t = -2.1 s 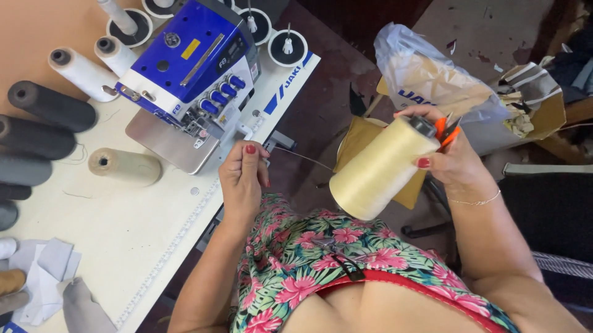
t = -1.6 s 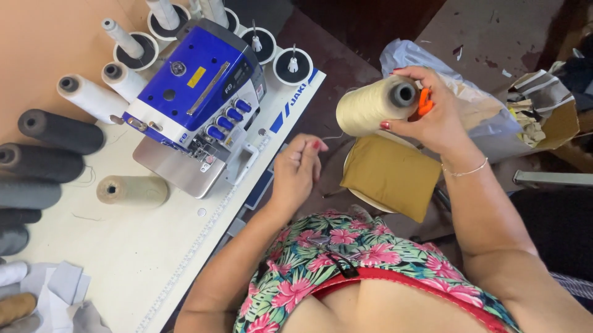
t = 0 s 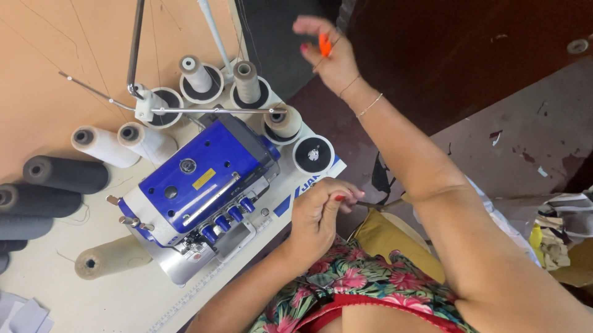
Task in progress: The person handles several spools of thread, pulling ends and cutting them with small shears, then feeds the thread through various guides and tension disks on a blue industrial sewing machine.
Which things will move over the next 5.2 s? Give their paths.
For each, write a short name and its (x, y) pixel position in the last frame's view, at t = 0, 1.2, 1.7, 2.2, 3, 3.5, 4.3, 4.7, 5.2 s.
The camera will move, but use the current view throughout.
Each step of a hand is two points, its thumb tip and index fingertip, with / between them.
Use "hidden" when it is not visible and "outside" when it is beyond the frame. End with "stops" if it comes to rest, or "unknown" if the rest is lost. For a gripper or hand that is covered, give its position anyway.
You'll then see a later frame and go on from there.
orange thread snips: (324, 44) hidden hidden (521, 39) outside outside outside outside outside

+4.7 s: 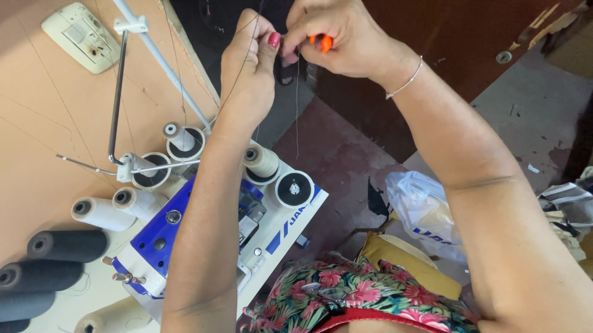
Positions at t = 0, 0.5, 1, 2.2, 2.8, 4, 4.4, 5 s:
orange thread snips: (322, 42) (321, 51) (369, 217) (377, 55) (389, 70) (360, 93) (350, 59) (355, 85)
left hand: (271, 35)/(271, 45) (269, 35)/(271, 47) (267, 32)/(273, 49) (259, 41)/(264, 51) (341, 118)/(358, 108) (330, 109)/(308, 54) (332, 108)/(305, 100) (339, 110)/(314, 66)
right hand: (298, 39)/(286, 54) (299, 34)/(293, 40) (364, 222)/(369, 218) (351, 32)/(353, 43) (362, 56)/(361, 67) (333, 92)/(329, 93) (318, 67)/(322, 77) (337, 90)/(349, 73)

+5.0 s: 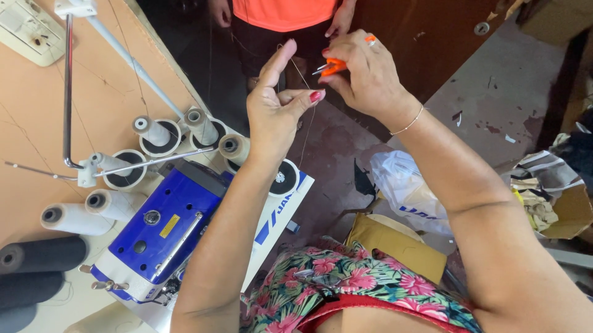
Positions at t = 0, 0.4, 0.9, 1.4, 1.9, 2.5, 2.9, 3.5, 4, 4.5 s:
cream thread cone: (106, 323) (106, 323) (106, 323) (106, 323) (106, 323) (113, 323) outside (217, 300) (280, 274) (353, 198)
orange thread snips: (337, 65) (337, 63) (342, 56) (360, 90) (350, 198) outside outside (270, 304) (302, 300) (364, 231)
left hand: (321, 93)/(291, 46) (329, 86)/(295, 32) (334, 79)/(302, 21) (363, 165)/(369, 130) (261, 260)/(262, 245) (119, 327)/(86, 317) outside outside/(152, 319) outside (241, 308)/(243, 303)
right hand: (318, 71)/(330, 52) (324, 73)/(329, 53) (327, 59)/(331, 44) (335, 90)/(348, 68) (332, 202)/(326, 194) outside outside (228, 303)/(237, 261) (271, 289)/(287, 260) (369, 207)/(367, 198)

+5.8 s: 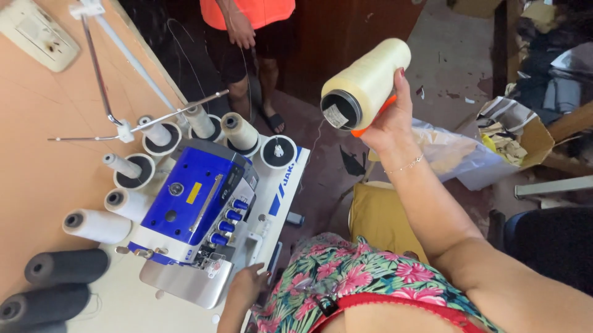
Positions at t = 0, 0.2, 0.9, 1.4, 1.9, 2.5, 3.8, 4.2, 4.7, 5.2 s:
cream thread cone: (367, 84) (357, 112) (324, 219) (311, 227) (364, 195) (346, 186) (275, 141) (274, 106) (274, 106) hidden
orange thread snips: (375, 115) (369, 139) hidden hidden (396, 197) hidden (294, 142) (299, 28) (335, 99) (352, 38)
left hand: (266, 271)/(264, 264) (264, 274)/(247, 294) (274, 257)/(288, 254) (217, 301)/(213, 299) (271, 250)/(253, 233) (244, 194)/(260, 196) (291, 210)/(299, 206) (294, 123)/(301, 112) (324, 111)/(337, 106) (333, 88)/(319, 48)
right hand: (395, 70)/(368, 69) (381, 94)/(357, 96) (335, 185)/(294, 186) (343, 197)/(316, 178) (372, 186)/(390, 149) (351, 190)/(379, 146) (289, 152)/(282, 125) (285, 22)/(291, 31) (314, 91)/(314, 100) (325, 55)/(332, 65)

